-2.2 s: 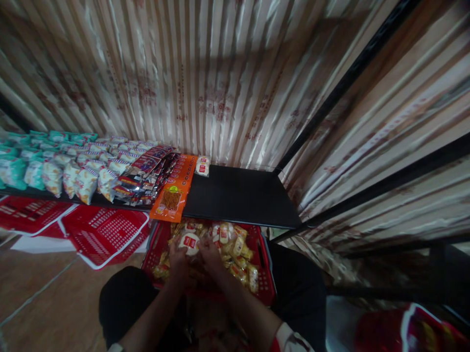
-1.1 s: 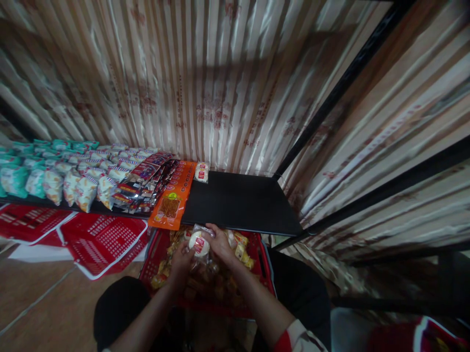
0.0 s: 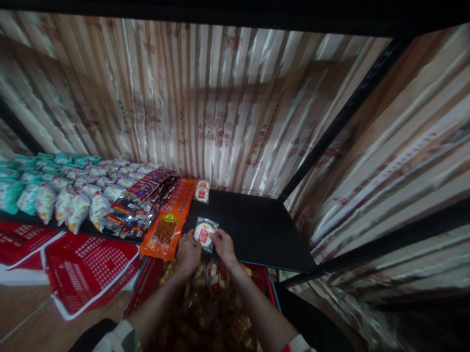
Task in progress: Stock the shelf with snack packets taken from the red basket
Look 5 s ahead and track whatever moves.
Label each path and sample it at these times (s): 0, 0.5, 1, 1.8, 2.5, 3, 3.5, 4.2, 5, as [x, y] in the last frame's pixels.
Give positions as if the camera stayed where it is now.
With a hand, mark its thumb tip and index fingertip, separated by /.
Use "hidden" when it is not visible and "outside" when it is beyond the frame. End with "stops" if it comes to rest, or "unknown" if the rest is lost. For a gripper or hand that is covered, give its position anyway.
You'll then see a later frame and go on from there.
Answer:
round white snack packet with red label: [204, 235] [204, 224] [204, 213] [203, 199] [203, 196] [203, 195] [204, 193] stops
left hand: [196, 241]/[192, 231] [200, 237]/[199, 224] [202, 228]/[201, 214] [204, 215]/[200, 203] [203, 211]/[200, 202] [203, 209]/[201, 200] [203, 209]/[201, 199] stops
right hand: [211, 234]/[210, 235] [211, 224]/[210, 224] [209, 211]/[209, 210] [207, 200]/[207, 199] [206, 200]/[208, 197] [207, 198]/[208, 195] stops

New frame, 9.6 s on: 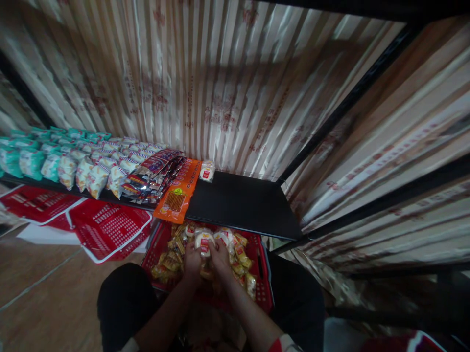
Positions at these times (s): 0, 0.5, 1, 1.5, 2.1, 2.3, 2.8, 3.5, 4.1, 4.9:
round white snack packet with red label: [205, 243] [208, 224] [209, 212] [209, 206] [209, 194] [209, 191] [208, 183] [208, 177] stops
right hand: [210, 240]/[208, 241] [214, 225]/[213, 221] [214, 213]/[213, 211] [214, 206]/[213, 206] [214, 196]/[214, 193] [214, 192]/[214, 190] [214, 185]/[213, 183] [214, 180]/[214, 177] [212, 179]/[213, 176] [221, 167]/[217, 168]

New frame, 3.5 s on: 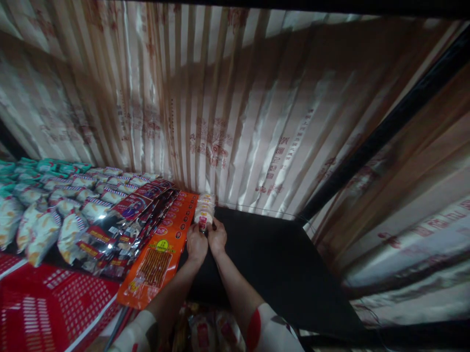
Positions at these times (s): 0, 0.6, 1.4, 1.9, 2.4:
right hand: [210, 223]/[211, 218] [209, 222]/[210, 217] [220, 205]/[215, 204] [219, 203]/[212, 203] [222, 213]/[221, 210]

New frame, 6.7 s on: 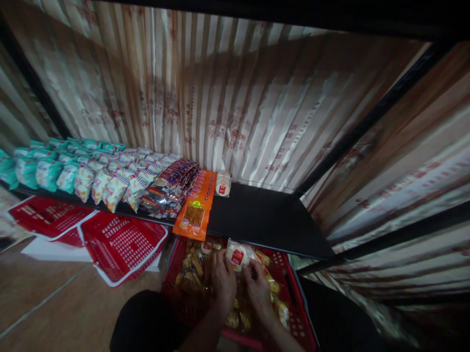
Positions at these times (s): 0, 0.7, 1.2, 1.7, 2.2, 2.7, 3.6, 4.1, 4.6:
round white snack packet with red label: [237, 255] [238, 223] [232, 207] [226, 202] [229, 202] [233, 206] [230, 207] [229, 200] [226, 195]
left hand: [224, 258]/[227, 252] [229, 229]/[230, 221] [227, 216]/[226, 206] [225, 214]/[223, 202] [228, 211]/[226, 203] [227, 208]/[229, 202] [224, 203]/[226, 194] [221, 202]/[220, 195] [221, 200]/[221, 194]
right hand: [245, 264]/[245, 261] [243, 229]/[245, 228] [237, 211]/[238, 211] [232, 206]/[232, 205] [233, 207]/[235, 208] [232, 211]/[233, 213] [235, 202]/[234, 201] [235, 199]/[234, 199] [231, 196]/[230, 195]

